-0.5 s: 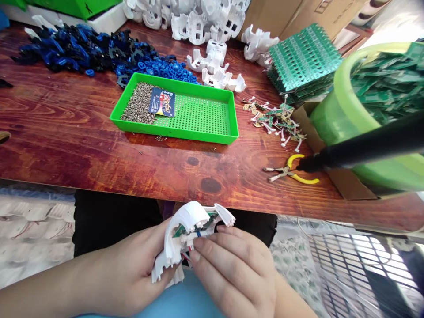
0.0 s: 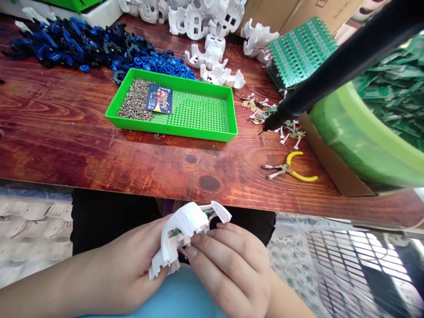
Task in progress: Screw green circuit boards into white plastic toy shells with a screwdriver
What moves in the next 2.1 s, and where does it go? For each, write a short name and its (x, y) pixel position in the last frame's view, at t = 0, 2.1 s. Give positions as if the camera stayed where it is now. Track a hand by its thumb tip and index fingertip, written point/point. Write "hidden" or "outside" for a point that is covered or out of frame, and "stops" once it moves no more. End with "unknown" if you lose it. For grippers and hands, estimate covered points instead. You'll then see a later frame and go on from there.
left hand: (173, 254)/(206, 227) (176, 262)/(200, 246)

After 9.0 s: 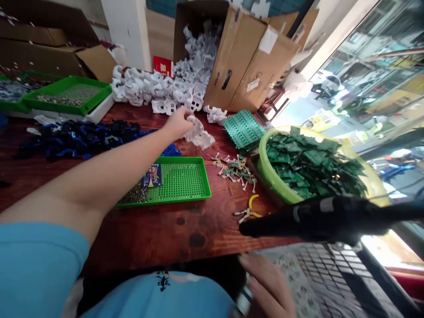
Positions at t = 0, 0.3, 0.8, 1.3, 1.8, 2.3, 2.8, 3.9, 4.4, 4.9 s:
white plastic toy shell: (197, 133) (161, 166) (53, 257) (80, 233) (79, 232) (73, 246) (84, 259) (100, 271) (98, 274) (108, 268)
green circuit board: (244, 299) (174, 240) (171, 237) (173, 228) (175, 224) (94, 246) (84, 240) (108, 244) (109, 245) (116, 245)
left hand: (198, 120)/(197, 118) (145, 134)/(158, 132) (65, 221)/(76, 215) (83, 199)/(88, 186) (87, 243)/(69, 203) (82, 251)/(43, 221) (93, 264)/(59, 225) (104, 284)/(88, 225) (105, 256)/(121, 226) (112, 253)/(123, 230)
right hand: (228, 306)/(229, 269) (178, 254)/(178, 229) (191, 235)/(172, 225) (184, 238)/(177, 232) (181, 231)/(182, 232) (106, 257)/(97, 255) (94, 255)/(87, 250) (118, 244)/(126, 227) (115, 247)/(123, 234) (119, 247)/(129, 239)

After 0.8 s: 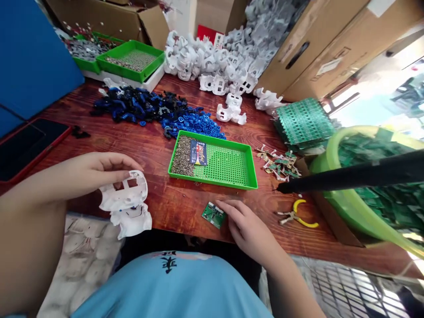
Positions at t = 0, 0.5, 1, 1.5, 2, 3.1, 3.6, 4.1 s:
white plastic toy shell: (127, 203) (138, 189) (138, 188) (139, 199) (152, 212) (166, 226) (167, 229) (171, 226)
green circuit board: (213, 215) (214, 207) (216, 204) (161, 203) (155, 197) (171, 205) (174, 207) (176, 208)
left hand: (137, 176)/(140, 173) (143, 160)/(143, 150) (145, 199)/(130, 161) (145, 204)/(119, 171) (156, 219)/(134, 178) (168, 238)/(156, 184) (173, 216)/(180, 193) (175, 215)/(179, 197)
right hand: (234, 219)/(216, 204) (226, 219)/(218, 212) (223, 212)/(222, 213) (172, 216)/(166, 212) (164, 212)/(159, 206) (183, 209)/(183, 195) (181, 210)/(184, 201) (182, 212)/(186, 206)

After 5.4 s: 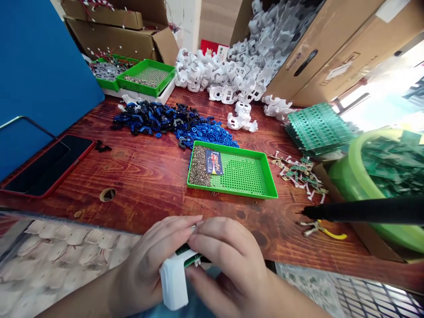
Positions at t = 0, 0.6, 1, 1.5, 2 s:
white plastic toy shell: (178, 274) (176, 255) (157, 215) (154, 210) (155, 209)
green circuit board: (189, 256) (193, 247) (159, 195) (156, 191) (156, 191)
right hand: (191, 271)/(189, 248) (186, 262)/(187, 236) (221, 144)/(223, 145) (210, 141)/(213, 138) (208, 134)/(211, 131)

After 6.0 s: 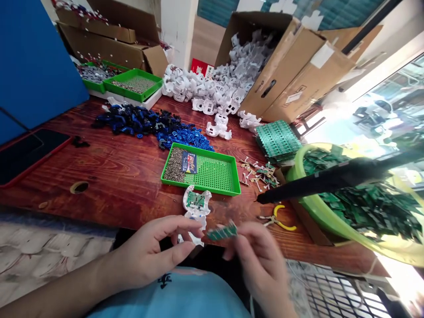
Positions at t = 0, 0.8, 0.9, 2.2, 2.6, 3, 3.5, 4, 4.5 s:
narrow green circuit board with wire: (222, 232) (181, 213) (183, 215) (200, 210) (204, 211) (207, 212) (211, 214) (211, 202) (203, 204)
black and blue plastic piece: hidden hidden hidden hidden hidden hidden (124, 127) (179, 210) (186, 227)
left hand: (191, 242)/(202, 228) (171, 214)/(170, 224) (172, 218)/(171, 228) (128, 156)/(131, 152) (133, 131)/(133, 126) (134, 132)/(133, 126) (132, 130)/(130, 122) (175, 206)/(183, 210) (190, 230)/(187, 232)
right hand: (242, 242)/(239, 238) (184, 230)/(185, 228) (188, 229)/(194, 210) (202, 214)/(205, 209) unknown

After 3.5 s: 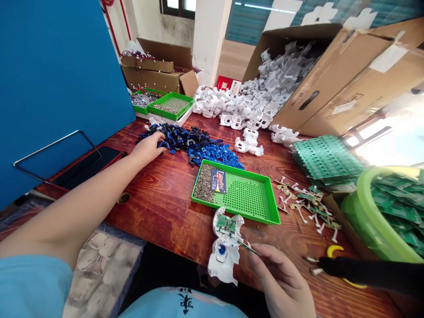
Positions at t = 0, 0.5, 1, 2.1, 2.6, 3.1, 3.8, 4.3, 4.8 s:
narrow green circuit board with wire: (249, 248) (251, 236) (241, 236) (233, 273) (236, 278) (229, 262) (226, 258) (227, 258) (227, 263)
black and blue plastic piece: (161, 144) (214, 238) (221, 260) (223, 273) (229, 278) (226, 271) (223, 269) (224, 269) (225, 273)
left hand: (168, 146)/(166, 140) (210, 233)/(218, 238) (226, 265)/(221, 265) (228, 278)/(231, 278) (229, 283)/(237, 266) (225, 267)/(236, 265) (223, 261)/(228, 273) (223, 260)/(227, 262) (220, 269)/(229, 267)
right hand: (253, 259)/(254, 248) (255, 247)/(259, 239) (251, 248)/(254, 240) (256, 283)/(245, 272) (258, 294)/(244, 279) (247, 281)/(236, 267) (237, 278)/(234, 264) (239, 277)/(234, 262) (238, 279)/(234, 266)

